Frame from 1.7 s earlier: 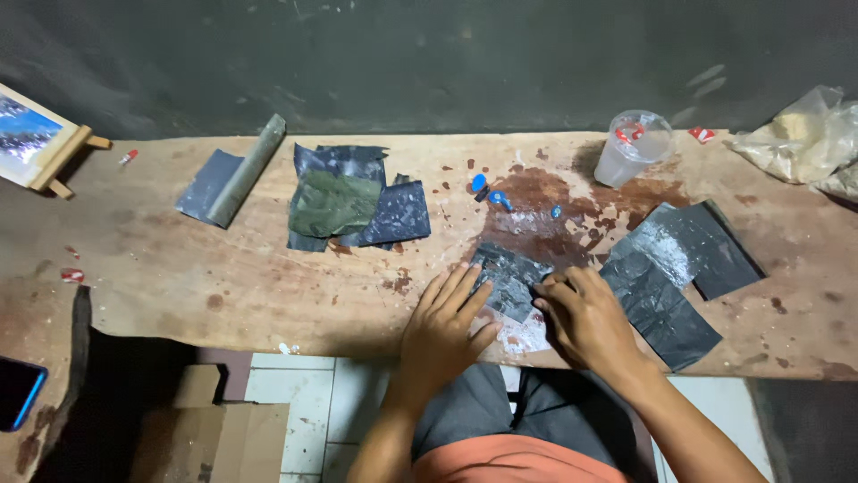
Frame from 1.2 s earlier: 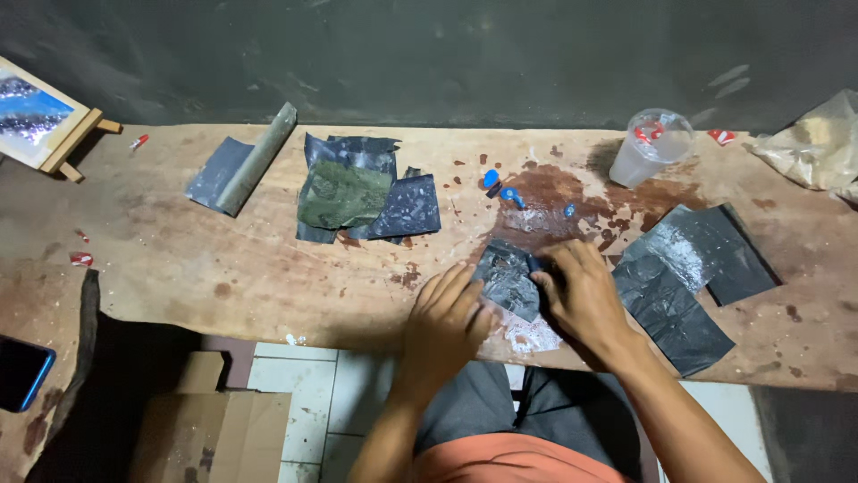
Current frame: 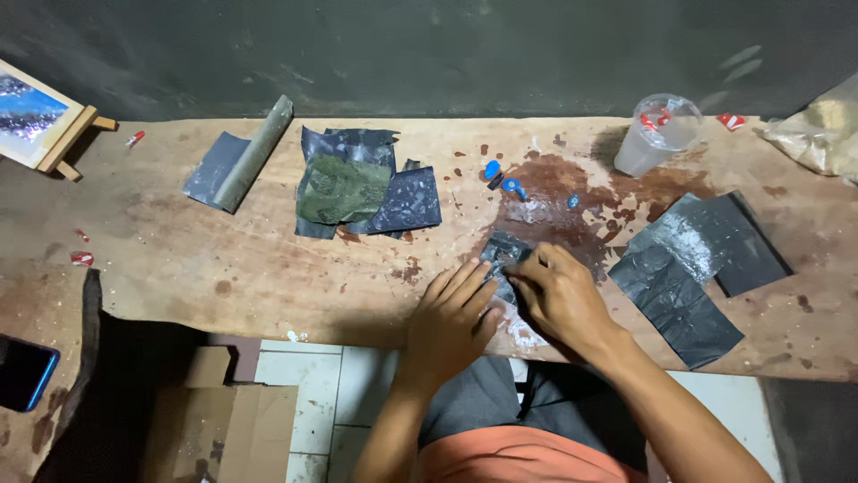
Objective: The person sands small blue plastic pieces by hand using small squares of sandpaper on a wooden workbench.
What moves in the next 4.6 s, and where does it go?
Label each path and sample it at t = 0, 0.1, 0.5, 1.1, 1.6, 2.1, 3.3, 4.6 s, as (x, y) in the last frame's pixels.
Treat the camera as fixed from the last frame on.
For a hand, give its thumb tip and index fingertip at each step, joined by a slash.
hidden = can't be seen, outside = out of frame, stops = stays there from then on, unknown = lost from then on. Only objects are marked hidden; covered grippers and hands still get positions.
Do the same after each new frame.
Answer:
small wet sandpaper square: (504, 260) (511, 265) (504, 260) (507, 259) (516, 265) (517, 269) (535, 276) (522, 274)
small blue plastic piece: hidden hidden hidden hidden hidden (554, 280) (607, 262) (552, 214)
left hand: (499, 306)/(498, 279) (500, 307)/(498, 278) (502, 306)/(499, 278) (500, 307)/(499, 277) (500, 306)/(499, 277) (501, 306)/(498, 278) (526, 258)/(519, 243) (540, 219)/(555, 193)
right hand: (516, 282)/(512, 275) (524, 291)/(522, 287) (515, 278)/(515, 274) (513, 283)/(517, 278) (532, 290)/(530, 285) (552, 290)/(551, 282) (604, 272)/(613, 241) (564, 218)/(561, 201)

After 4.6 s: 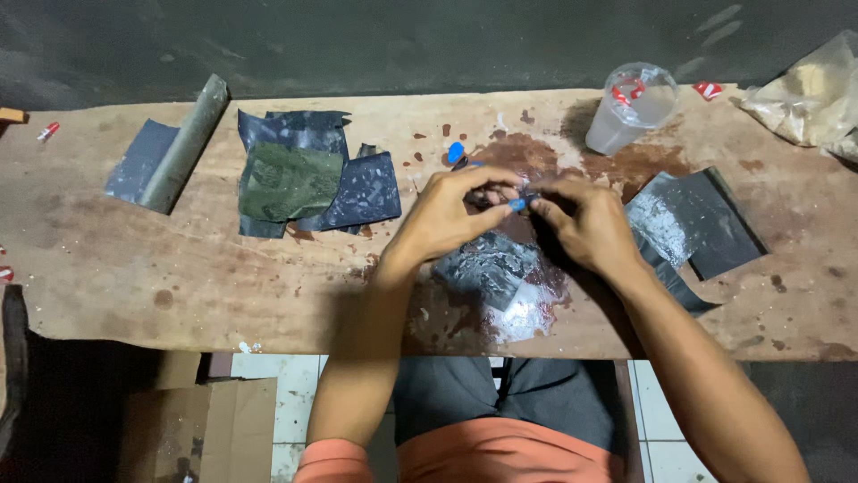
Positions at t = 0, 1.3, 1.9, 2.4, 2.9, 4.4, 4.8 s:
left hand: (505, 212)/(520, 182) (492, 217)/(480, 180) (492, 227)/(468, 173) (509, 335)/(491, 274) (495, 366)/(490, 281) (487, 364)/(502, 294) (488, 362)/(501, 293)
right hand: (533, 206)/(529, 188) (513, 278)/(510, 273) (520, 295)/(524, 294) (522, 266)/(527, 267) (527, 264)/(528, 263) (515, 254)/(520, 247) (522, 262)/(525, 261)

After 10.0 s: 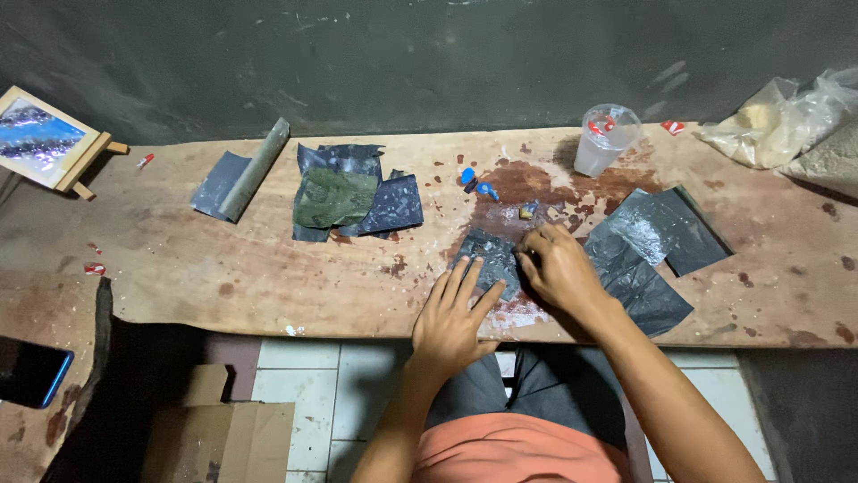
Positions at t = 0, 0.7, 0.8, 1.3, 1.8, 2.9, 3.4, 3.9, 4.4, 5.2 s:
right hand: (522, 259)/(527, 254) (531, 269)/(535, 265) (533, 274)/(534, 270) (531, 271)/(533, 268) (529, 269)/(533, 265) (522, 257)/(525, 251) (524, 262)/(526, 258) (526, 265)/(529, 265) (529, 269)/(532, 268) (519, 253)/(522, 248)

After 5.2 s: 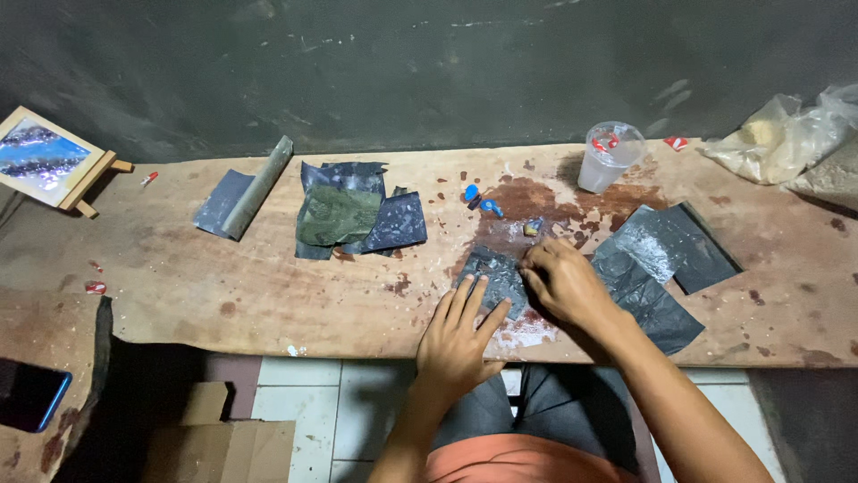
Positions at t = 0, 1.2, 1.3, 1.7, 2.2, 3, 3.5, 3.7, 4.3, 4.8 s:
small wet sandpaper square: (493, 279) (494, 279) (494, 279) (495, 278) (497, 278) (493, 279) (484, 273) (470, 270) (485, 272) (494, 278)
left hand: (501, 366)/(508, 301) (503, 366)/(509, 302) (502, 365)/(509, 302) (501, 367)/(509, 303) (501, 366)/(509, 302) (497, 366)/(494, 308) (499, 364)/(470, 301) (503, 363)/(470, 301) (498, 363)/(478, 301) (496, 361)/(485, 303)
right hand: (525, 270)/(528, 265) (526, 272)/(529, 265) (526, 270)/(528, 262) (531, 279)/(534, 278) (534, 286)/(537, 282) (521, 297)/(523, 294) (498, 300)/(496, 297) (476, 285)/(478, 283) (499, 302)/(502, 302) (516, 308)/(516, 307)

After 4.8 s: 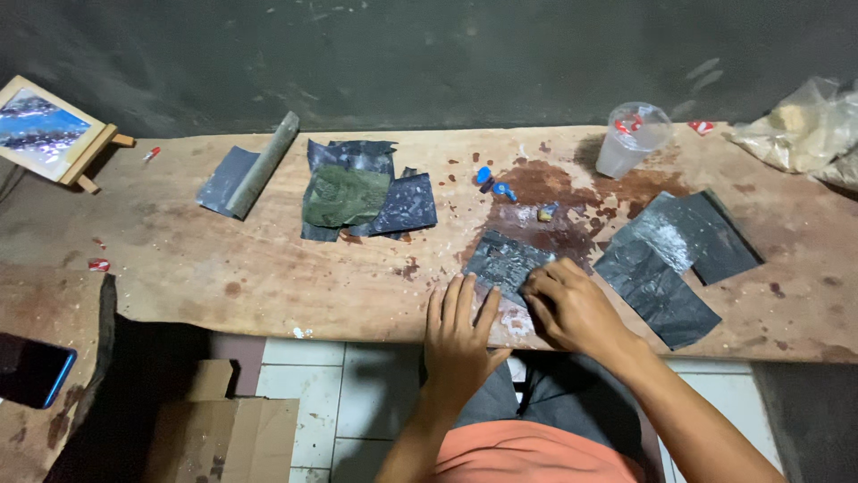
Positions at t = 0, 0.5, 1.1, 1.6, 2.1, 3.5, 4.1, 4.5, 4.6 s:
right hand: (528, 296)/(527, 295) (527, 289)/(530, 287) (531, 293)/(530, 290) (529, 272)/(526, 269) (523, 295)/(525, 289) (534, 292)/(534, 290) (532, 302)/(531, 296) (544, 279)/(542, 273) (541, 287)/(539, 284)

